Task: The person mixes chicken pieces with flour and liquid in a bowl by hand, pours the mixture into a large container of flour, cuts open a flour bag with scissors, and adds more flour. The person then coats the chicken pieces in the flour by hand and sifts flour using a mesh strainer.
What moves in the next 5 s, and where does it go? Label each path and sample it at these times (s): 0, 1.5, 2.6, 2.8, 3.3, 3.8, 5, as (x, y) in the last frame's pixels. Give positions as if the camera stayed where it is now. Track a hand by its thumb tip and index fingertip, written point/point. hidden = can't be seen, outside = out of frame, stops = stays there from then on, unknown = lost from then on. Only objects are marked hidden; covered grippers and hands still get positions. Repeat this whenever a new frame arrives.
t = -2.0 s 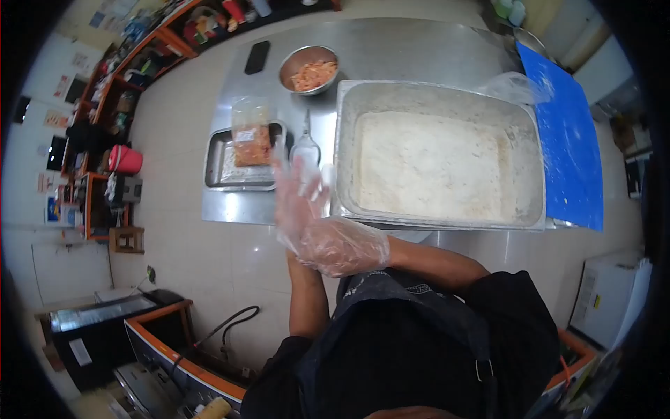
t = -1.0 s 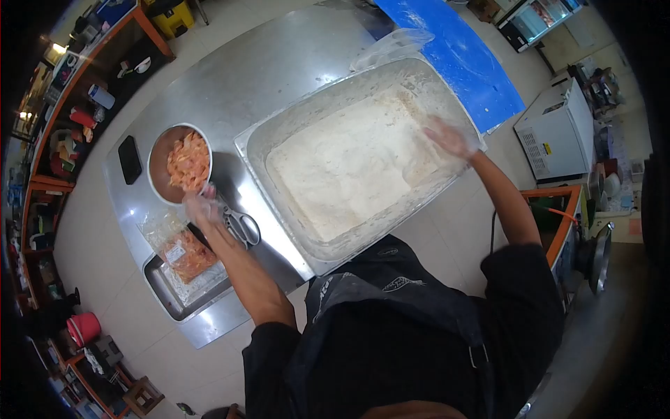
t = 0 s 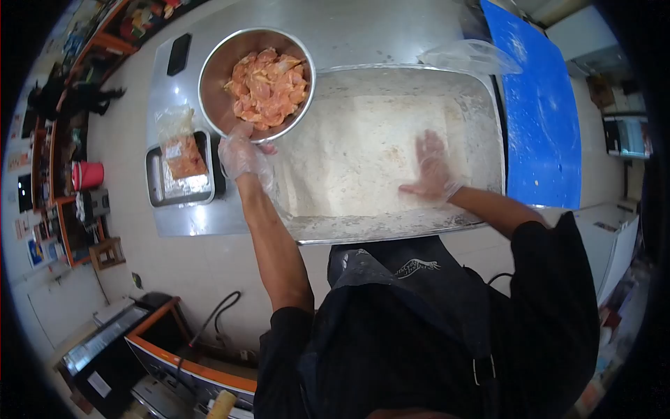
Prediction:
round steel mixing bowl with chicken: (256, 85) (347, 150) (250, 130) (255, 133) (268, 134) (312, 147) (305, 142)
left hand: (248, 123)/(248, 123) (320, 175)/(323, 168) (224, 185)/(228, 178) (227, 179)/(230, 175) (241, 174)/(247, 169) (277, 173)/(279, 171) (277, 172)/(278, 176)
right hand: (406, 181)/(422, 134) (385, 135)/(387, 101) (353, 142)/(332, 130) (320, 133)/(296, 128) (377, 189)/(369, 172) (329, 160)/(316, 124) (362, 171)/(368, 148)

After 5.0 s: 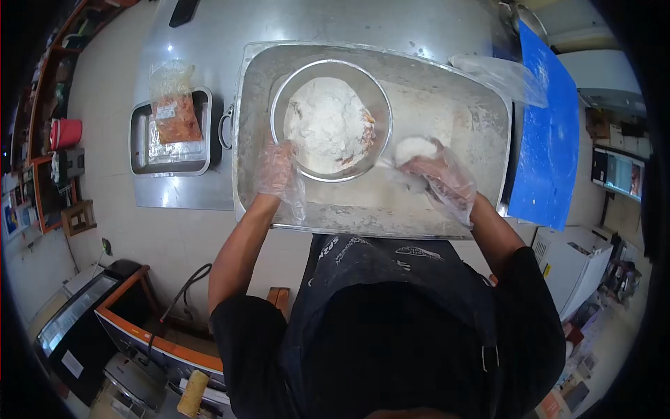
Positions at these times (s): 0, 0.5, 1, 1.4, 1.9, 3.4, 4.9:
round steel mixing bowl with chicken: (331, 120) (367, 148) (544, 248) (529, 288) (547, 224) (546, 190) (470, 230)
blue plastic sheet: (546, 134) (546, 134) (546, 134) (547, 146) (576, 146) (579, 139) (549, 152)
left hand: (291, 149)/(290, 153) (306, 170)/(309, 162) (530, 246)/(543, 214) (519, 203)/(541, 198) (582, 183)/(599, 198) (594, 170)/(609, 184) (479, 203)/(477, 205)
right hand: (395, 166)/(397, 140) (421, 195)/(416, 169) (530, 287)/(531, 284) (513, 305)/(511, 307) (541, 249)/(539, 250) (558, 217)/(559, 209) (487, 253)/(489, 244)

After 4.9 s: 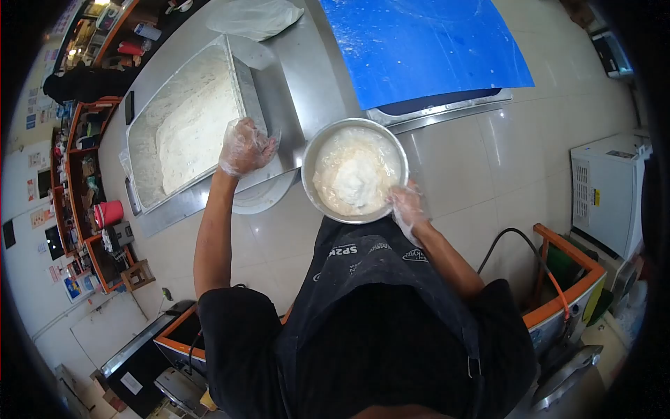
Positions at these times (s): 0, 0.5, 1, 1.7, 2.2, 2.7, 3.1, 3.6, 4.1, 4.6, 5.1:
round steel mixing bowl with chicken: (355, 171) (289, 90) stops
left hand: (271, 139)/(264, 142) (193, 160)/(205, 161) (235, 178)/(233, 188) (233, 171)/(232, 170) (236, 171)/(232, 170) (237, 173)/(233, 171) (249, 181)/(242, 176) (237, 175)/(231, 173) stops
right hand: (391, 190)/(393, 178) (333, 135)/(347, 122) (299, 89)/(290, 74) (283, 92)/(268, 82) (290, 96)/(289, 91) (297, 101)/(272, 92) (297, 97)/(278, 95) (286, 84)/(262, 78) (293, 95)/(291, 91) (300, 81)/(285, 71) (309, 84)/(306, 78)

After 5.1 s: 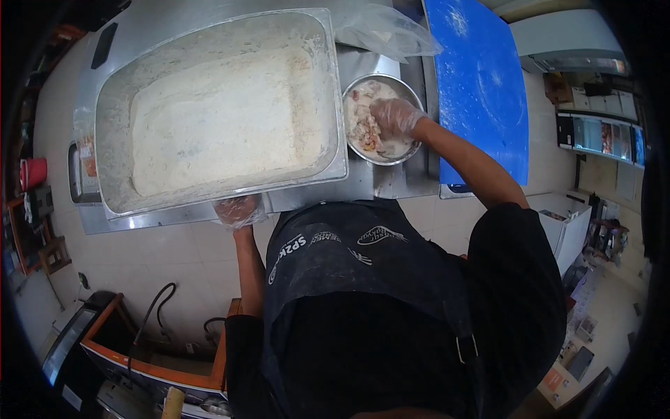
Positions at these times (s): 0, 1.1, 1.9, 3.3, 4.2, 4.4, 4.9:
blue plastic sheet: (482, 92) (482, 92) (482, 92) (482, 92) (482, 92) (482, 92) (484, 107)
left hand: (247, 187)/(236, 182) (244, 190)/(231, 183) (247, 188)/(234, 183) (243, 193)/(230, 187) (345, 212)/(342, 203) (414, 186)/(404, 186) (452, 143)/(438, 147)
right hand: (382, 122)/(377, 113) (381, 120)/(378, 114) (394, 127)/(376, 110) (380, 134)/(376, 125) (452, 99)/(413, 95) (514, 137)/(479, 118) (524, 195)/(517, 191)

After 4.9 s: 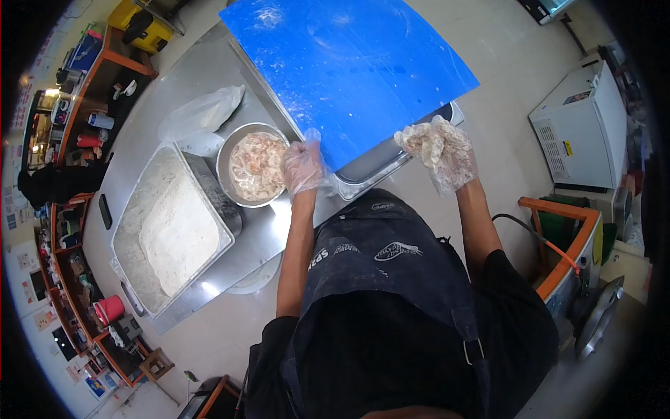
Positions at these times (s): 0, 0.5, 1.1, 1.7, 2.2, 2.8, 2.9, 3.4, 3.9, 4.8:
round steel mixing bowl with chicken: (255, 166) (255, 166) (255, 166) (269, 173) (281, 177) (274, 181) (274, 181) (276, 179) (286, 174) (286, 173)
blue plastic sheet: (345, 68) (349, 43) (326, 52) stops
left hand: (316, 141)/(309, 155) (345, 125)/(356, 99) (253, 158)/(229, 146) (270, 209)/(266, 207) (280, 212)/(277, 208) (242, 252)/(239, 246) (252, 243)/(249, 236) (271, 208)/(274, 201) (281, 205)/(276, 196) (282, 206)/(290, 203)
right hand: (443, 122)/(425, 127) (432, 123)/(420, 125) (361, 115)/(355, 122) (336, 122)/(328, 130) (285, 173)/(289, 164) (271, 187)/(264, 190) (268, 197)/(262, 203) (283, 186)/(277, 177) (294, 181)/(295, 170) (293, 189)/(285, 177)

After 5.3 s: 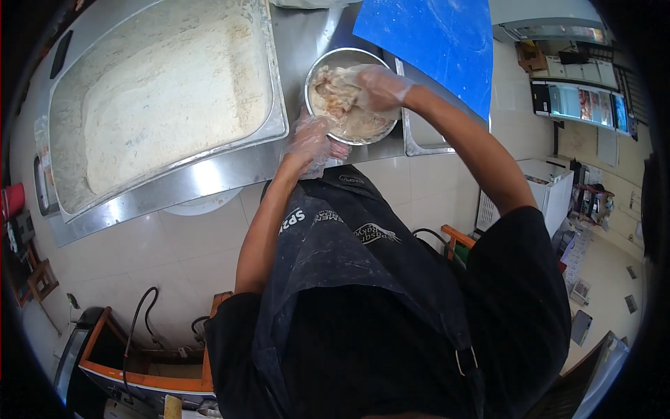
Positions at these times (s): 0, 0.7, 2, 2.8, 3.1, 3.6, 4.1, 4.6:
left hand: (325, 122)/(326, 118) (327, 122)/(327, 120) (209, 132)/(185, 104) (341, 75)/(337, 48) (365, 71)/(357, 57) (171, 114)/(151, 92) (408, 167)/(377, 152) (374, 134)/(375, 143)
right hand: (362, 98)/(349, 83) (360, 113)/(341, 100) (357, 123)/(360, 109) (419, 87)/(401, 77) (426, 97)/(408, 82) (329, 90)/(332, 80) (371, 87)/(360, 63) (343, 112)/(339, 104)

